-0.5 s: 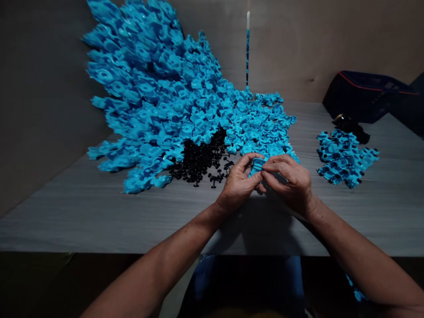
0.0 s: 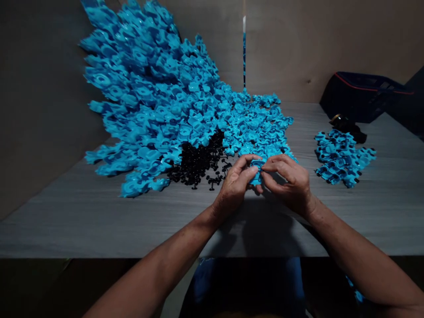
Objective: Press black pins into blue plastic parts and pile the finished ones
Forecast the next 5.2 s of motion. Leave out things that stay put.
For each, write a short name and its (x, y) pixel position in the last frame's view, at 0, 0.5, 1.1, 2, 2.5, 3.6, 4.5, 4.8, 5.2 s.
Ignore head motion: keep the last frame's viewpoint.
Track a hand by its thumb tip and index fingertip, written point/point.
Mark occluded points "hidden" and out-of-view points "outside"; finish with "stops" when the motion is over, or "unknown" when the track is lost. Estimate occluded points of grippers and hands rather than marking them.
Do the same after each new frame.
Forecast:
blue plastic part: (256, 172) (258, 168) (256, 173) (239, 162) (183, 144) (246, 164) (257, 166) (257, 169) (254, 166)
black pin: hidden hidden hidden hidden (238, 180) (256, 167) (256, 168) (257, 168) hidden
left hand: (260, 168)/(262, 161) (257, 162)/(259, 161) (259, 164)/(260, 163) (233, 146)/(241, 149) (187, 132)/(177, 136) (255, 161)/(249, 155) (264, 169)/(261, 158) (261, 167)/(261, 159) (254, 161)/(255, 156)
right hand: (267, 170)/(260, 174) (268, 165)/(266, 160) (259, 169)/(260, 166) (258, 167)/(256, 162) (244, 179)/(240, 179) (260, 169)/(262, 169) (261, 168)/(262, 174) (263, 167)/(264, 174) (258, 170)/(261, 154)

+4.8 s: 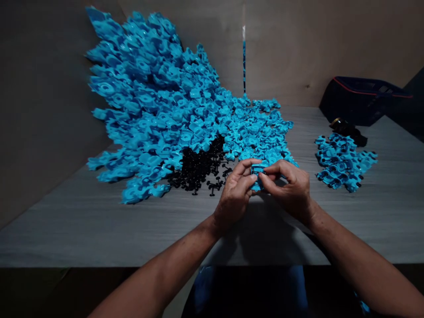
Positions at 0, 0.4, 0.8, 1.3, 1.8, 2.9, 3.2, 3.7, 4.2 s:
blue plastic part: (257, 175) (254, 172) (253, 174) (254, 175) (275, 162) (307, 149) stops
black pin: hidden hidden hidden hidden hidden hidden hidden (224, 150) (256, 164)
left hand: (262, 173)/(261, 164) (255, 167)/(255, 162) (260, 171)/(259, 165) (257, 166)/(257, 161) (248, 159)/(252, 154) (229, 170)/(230, 168) (229, 170)/(232, 171) (227, 147)/(228, 148) (256, 166)/(255, 162)
right hand: (263, 173)/(265, 180) (259, 176)/(261, 159) (260, 173)/(258, 167) (259, 170)/(257, 164) (282, 157)/(277, 151) (255, 182)/(250, 179) (256, 178)/(250, 174) (261, 169)/(258, 161) (260, 168)/(263, 170)

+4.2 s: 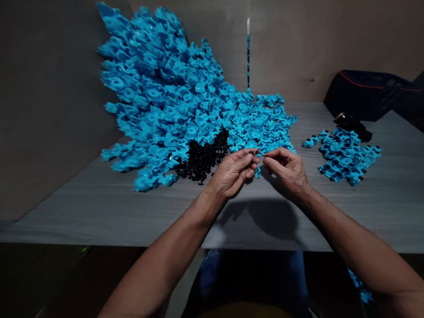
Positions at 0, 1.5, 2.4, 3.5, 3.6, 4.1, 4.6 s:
blue plastic part: (257, 171) (256, 165) (260, 162) (258, 164) (258, 164) (212, 141) (222, 145)
black pin: (259, 155) (260, 164) (264, 161) hidden hidden hidden hidden
left hand: (259, 156)/(258, 154) (265, 165)/(259, 151) (264, 164)/(263, 152) (262, 159)/(263, 156) (263, 159)/(263, 157) (206, 132)/(200, 138) (231, 146)/(221, 144)
right hand: (263, 159)/(266, 161) (262, 166)/(260, 167) (267, 163)/(263, 166) (262, 163)/(263, 160) (261, 163)/(262, 161) (243, 184)/(233, 172) (252, 177)/(246, 178)

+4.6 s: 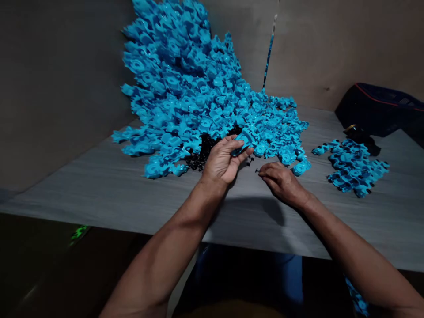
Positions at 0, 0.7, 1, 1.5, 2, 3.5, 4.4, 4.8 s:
blue plastic part: (242, 141) (250, 157) (246, 156) (249, 158) (259, 165) (259, 157) (270, 165) (270, 164)
black pin: (258, 171) (264, 159) (255, 157) hidden hidden (277, 154) (272, 163) hidden
left hand: (248, 143)/(238, 140) (253, 150)/(250, 148) (249, 148)/(246, 147) (253, 152)/(251, 149) (263, 162)/(261, 159) (263, 155)/(258, 147) (279, 165)/(274, 154) (274, 155)/(271, 152)
right hand: (262, 177)/(256, 177) (270, 168)/(263, 157) (262, 167)/(253, 162) (260, 170)/(251, 158) (263, 173)/(259, 171) (282, 159)/(279, 160) (278, 167)/(269, 167) (277, 163)/(276, 154)

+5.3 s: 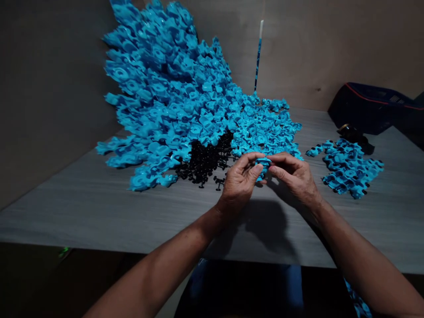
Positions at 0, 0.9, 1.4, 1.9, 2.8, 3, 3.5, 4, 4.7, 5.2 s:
black pin: hidden hidden hidden hidden hidden hidden hidden (262, 161) (257, 174) (249, 193)
left hand: (266, 166)/(265, 159) (259, 154)/(264, 154) (238, 145)/(236, 140) (218, 156)/(216, 147) (249, 167)/(247, 166) (250, 165)/(248, 171) (240, 163)/(239, 166) (266, 162)/(260, 164) (228, 148)/(233, 149) (230, 159)/(229, 161)
right hand: (269, 168)/(267, 162) (260, 179)/(265, 149) (341, 146)/(354, 126) (269, 170)/(266, 157) (289, 152)/(292, 141) (282, 156)/(282, 147) (271, 163)/(272, 148) (290, 153)/(286, 152) (264, 179)/(262, 180) (256, 194)/(253, 195)

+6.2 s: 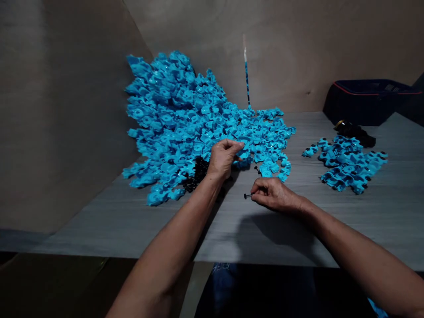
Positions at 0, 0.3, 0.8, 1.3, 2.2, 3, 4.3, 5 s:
blue plastic part: (242, 156) (244, 169) (257, 173) (257, 175) (258, 173) (257, 172) (261, 171) (262, 172)
black pin: (248, 195) (261, 167) (259, 173) (259, 172) hidden hidden hidden hidden
left hand: (244, 144)/(237, 150) (248, 163)/(239, 157) (261, 172)/(258, 164) (262, 173)/(261, 163) (260, 167)/(261, 163) (256, 165)/(256, 160) (262, 169)/(263, 162) (263, 172)/(260, 164)
right hand: (253, 198)/(253, 199) (264, 172)/(265, 169) (260, 176)/(258, 178) (263, 174)/(261, 177) (265, 172)/(261, 163) (265, 171)/(262, 162) (267, 170)/(271, 177) (270, 168)/(272, 174)

